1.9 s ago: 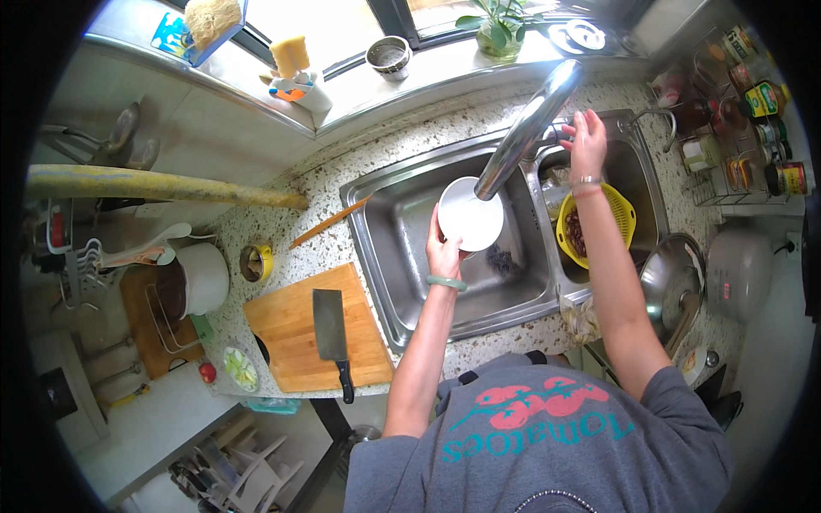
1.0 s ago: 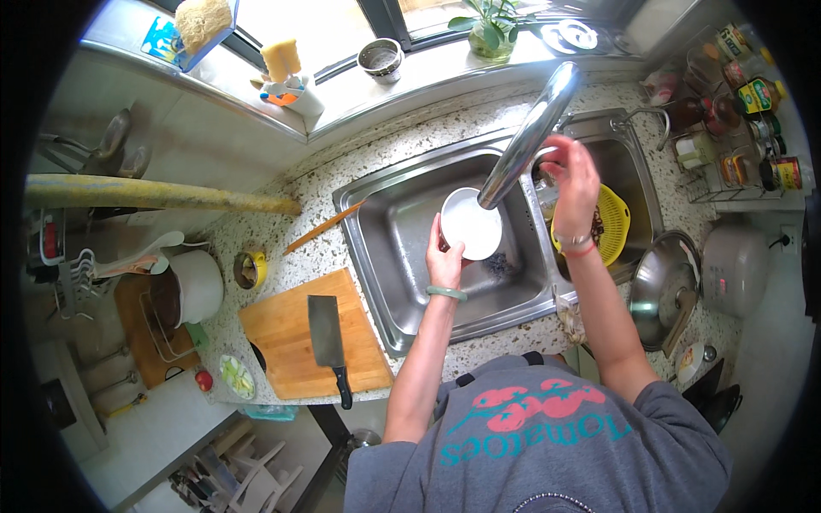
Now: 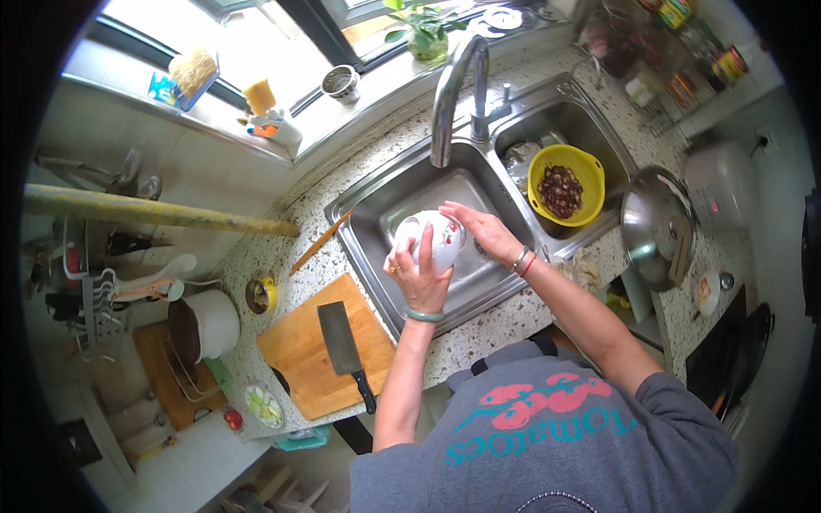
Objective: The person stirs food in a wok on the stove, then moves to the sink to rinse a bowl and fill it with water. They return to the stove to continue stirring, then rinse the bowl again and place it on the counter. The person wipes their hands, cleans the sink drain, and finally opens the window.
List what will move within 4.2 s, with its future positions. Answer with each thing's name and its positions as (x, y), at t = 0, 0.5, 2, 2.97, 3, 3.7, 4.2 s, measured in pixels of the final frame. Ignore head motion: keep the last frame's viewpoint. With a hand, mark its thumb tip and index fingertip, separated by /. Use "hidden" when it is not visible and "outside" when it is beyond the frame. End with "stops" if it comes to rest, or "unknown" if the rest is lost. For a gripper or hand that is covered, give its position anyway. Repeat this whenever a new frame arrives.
white bowl with red flower pattern: (431, 240) (403, 237) (647, 421) (708, 309) (708, 305) (699, 291) (707, 330)
left hand: (445, 258)/(427, 225) (413, 253)/(383, 235) (650, 417)/(646, 409) (698, 320)/(695, 308) (698, 317)/(695, 305) (691, 298)/(691, 288) (693, 338)/(693, 324)
right hand: (457, 218)/(447, 206) (491, 233)/(471, 228) (657, 431)/(660, 415) (668, 434)/(665, 426) (669, 429)/(665, 422) (674, 433)/(673, 426) (679, 396)/(674, 391)

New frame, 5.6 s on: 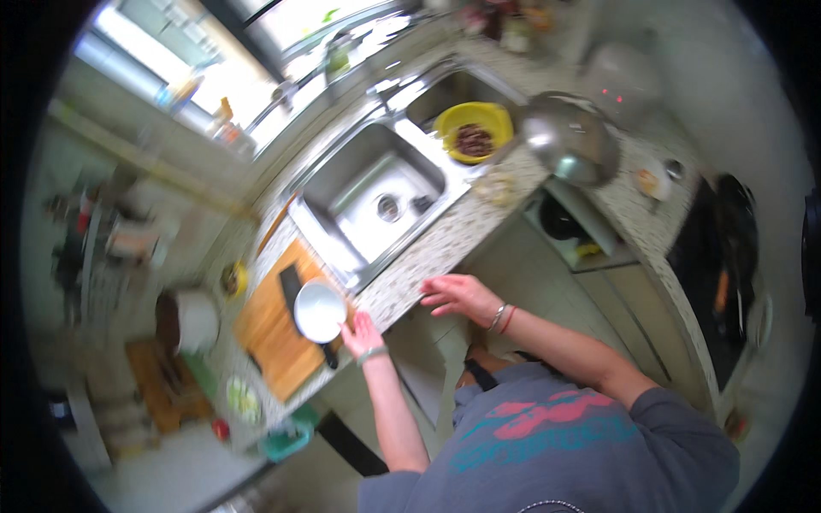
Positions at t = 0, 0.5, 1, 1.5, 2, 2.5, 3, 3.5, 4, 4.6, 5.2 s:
metal slotted spatula: (735, 282) (735, 282) (734, 273) (755, 297) (745, 257) (744, 276) (738, 264) (728, 267) (740, 248) (743, 286) (735, 262)
left hand: (340, 321)/(345, 312) (606, 273)/(607, 268) (703, 284)/(701, 291) (711, 289)/(711, 299) stops
right hand: (437, 282)/(424, 286) (687, 288)/(682, 284) (727, 310)/(737, 301) (755, 333)/(760, 322) (748, 291)/(748, 285) (746, 308)/(748, 301) (741, 300)/(736, 294) (731, 312)/(733, 302) (738, 283)/(746, 270) (741, 324)/(748, 310) (736, 294)/(742, 283)

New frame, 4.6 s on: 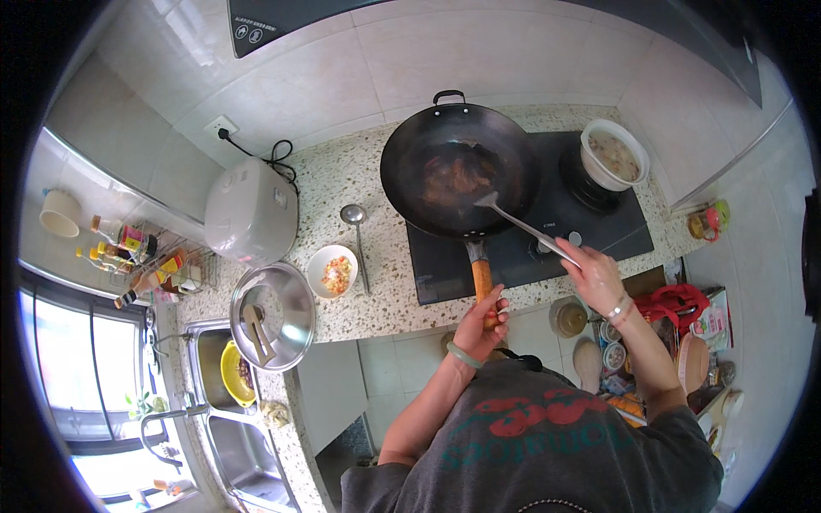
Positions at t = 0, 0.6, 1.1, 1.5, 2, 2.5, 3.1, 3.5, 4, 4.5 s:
metal slotted spatula: (525, 227) (494, 207) (500, 188) (478, 192) (511, 241) (517, 232) (532, 205) (513, 214) (529, 234) (527, 224)
right hand: (569, 263)/(562, 239) (531, 235)/(526, 213) (532, 220)/(531, 202) (520, 228)/(512, 206) (560, 279)/(555, 256) (562, 266)/(558, 243) (565, 241)/(563, 220) (559, 251)/(557, 231) (579, 276)/(576, 253) (568, 259)/(565, 238)

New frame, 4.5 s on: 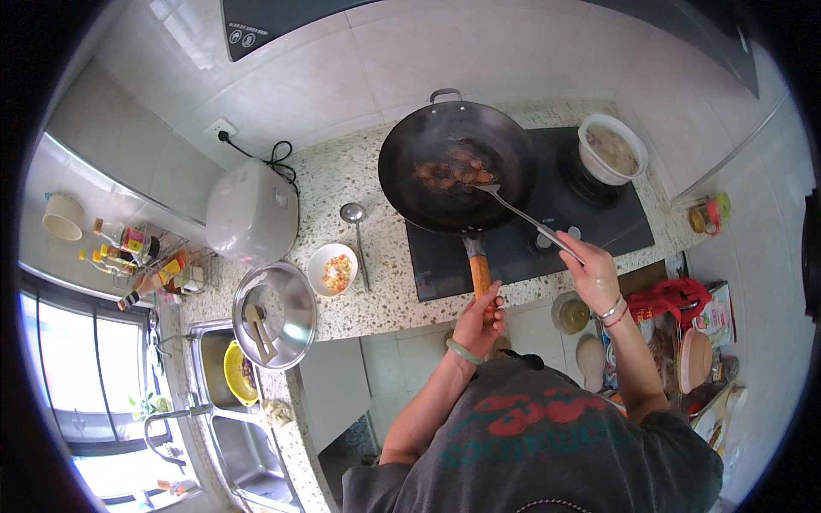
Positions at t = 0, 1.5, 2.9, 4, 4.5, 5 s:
metal slotted spatula: (526, 218) (480, 193) (498, 240) (518, 229) (516, 221) (516, 210)
left hand: (494, 287)/(499, 284) (494, 286)/(500, 282) (493, 286)/(499, 283) (491, 287)/(497, 282) (488, 285)/(496, 282) (465, 296)/(475, 286)
right hand: (568, 252)/(564, 231) (522, 232)/(516, 211) (547, 278)/(544, 255) (556, 276)/(552, 252) (553, 265)/(550, 242) (543, 255)/(541, 230)

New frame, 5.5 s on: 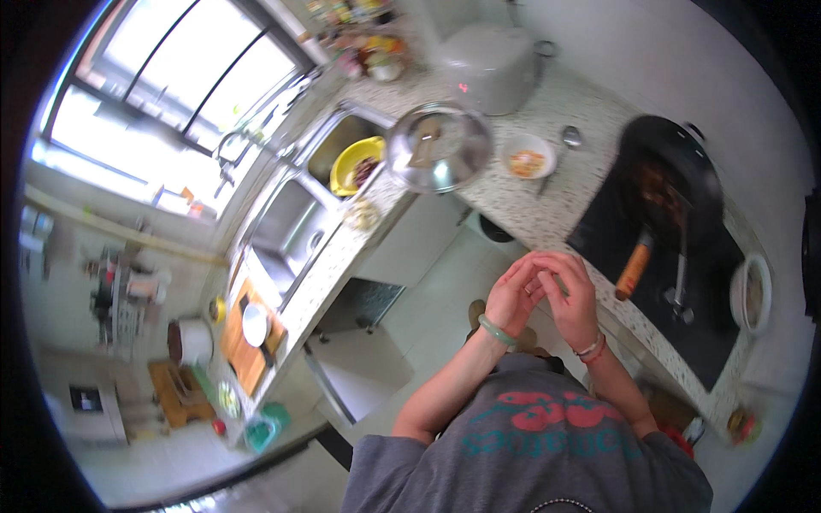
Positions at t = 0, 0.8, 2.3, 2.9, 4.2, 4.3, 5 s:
white bowl with red flower pattern: (254, 324) (259, 323) (248, 193) (248, 197) (517, 131) (535, 134) (665, 159)
chrome faucet lever: hidden (269, 150) (299, 141) (291, 141) hidden hidden hidden
left hand: (522, 260)/(534, 254) (281, 326)/(294, 317) (274, 217)/(279, 216) (274, 220)/(281, 219) (501, 163)/(514, 165) (516, 163)/(529, 166) (638, 156)/(624, 148)
right hand: (551, 272)/(546, 261) (283, 292)/(286, 291) (312, 134)/(321, 141) (303, 138)/(311, 138) (545, 187)/(538, 183) (558, 190)/(551, 185) (636, 199)/(633, 187)

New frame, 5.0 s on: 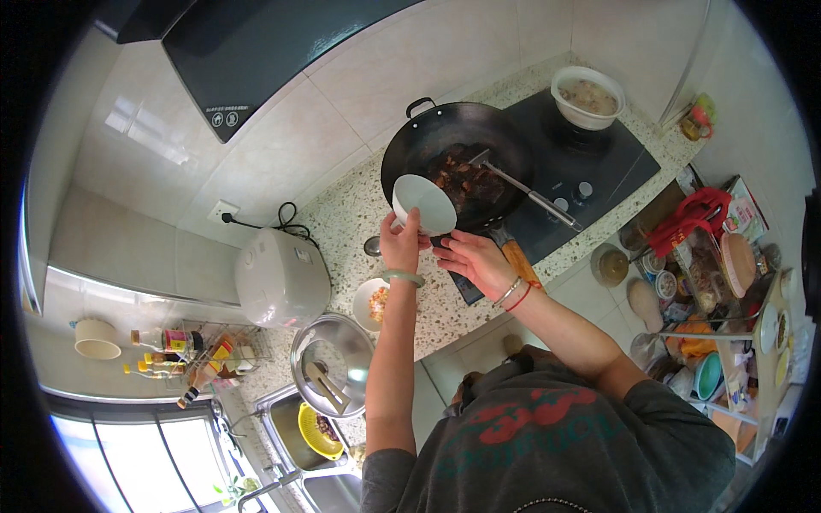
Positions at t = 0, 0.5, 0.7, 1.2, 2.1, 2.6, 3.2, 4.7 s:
white bowl with red flower pattern: (423, 205) (408, 191) (396, 202) (355, 336) (320, 477) (320, 477) (332, 508) (319, 510)
left hand: (412, 210)/(401, 212) (426, 210)/(386, 192) (393, 223)/(372, 217) (365, 365)/(352, 353) (332, 492)/(333, 482) (335, 491)/(335, 484) outside outside
right hand: (452, 240)/(440, 232) (452, 237)/(449, 228) (447, 242)/(445, 231) (390, 336)/(380, 333) (330, 466)/(338, 470) (329, 468)/(335, 468) (317, 485)/(328, 486) (273, 459)/(274, 450)

